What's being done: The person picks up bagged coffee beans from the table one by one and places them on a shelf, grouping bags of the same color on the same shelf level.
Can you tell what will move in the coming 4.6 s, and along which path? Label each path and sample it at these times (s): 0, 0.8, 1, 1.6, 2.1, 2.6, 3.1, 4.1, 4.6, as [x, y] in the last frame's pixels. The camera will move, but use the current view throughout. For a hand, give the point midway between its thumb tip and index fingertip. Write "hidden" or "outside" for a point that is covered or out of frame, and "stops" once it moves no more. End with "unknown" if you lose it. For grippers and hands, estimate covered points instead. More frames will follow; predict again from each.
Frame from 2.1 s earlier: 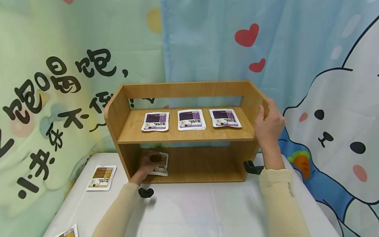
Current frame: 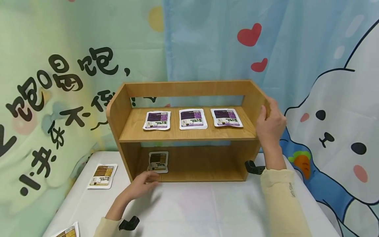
yellow-label coffee bean bag: [102, 176] [102, 176] [102, 176] [103, 176] [104, 177] [107, 180] [111, 190] [153, 190] [169, 179]
left hand: [173, 174] [132, 180] [125, 175] [122, 165] [126, 166] [128, 168] [132, 176] [171, 176] [185, 166]

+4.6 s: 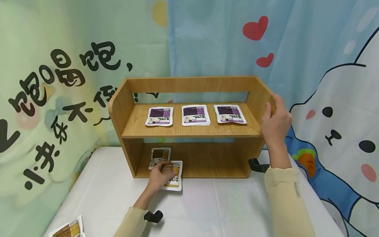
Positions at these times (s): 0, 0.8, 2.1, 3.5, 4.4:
yellow-label coffee bean bag: [171, 175] [187, 166] [193, 158] stops
left hand: [188, 163] [202, 156] [206, 149] [202, 147] [177, 165]

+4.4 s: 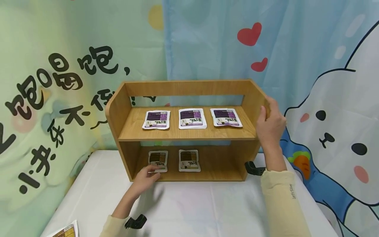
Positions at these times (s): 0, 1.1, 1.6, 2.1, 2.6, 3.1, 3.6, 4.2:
yellow-label coffee bean bag: [66, 232] [66, 232] [82, 224] [95, 218] [120, 203] [148, 187] [172, 177] [197, 169]

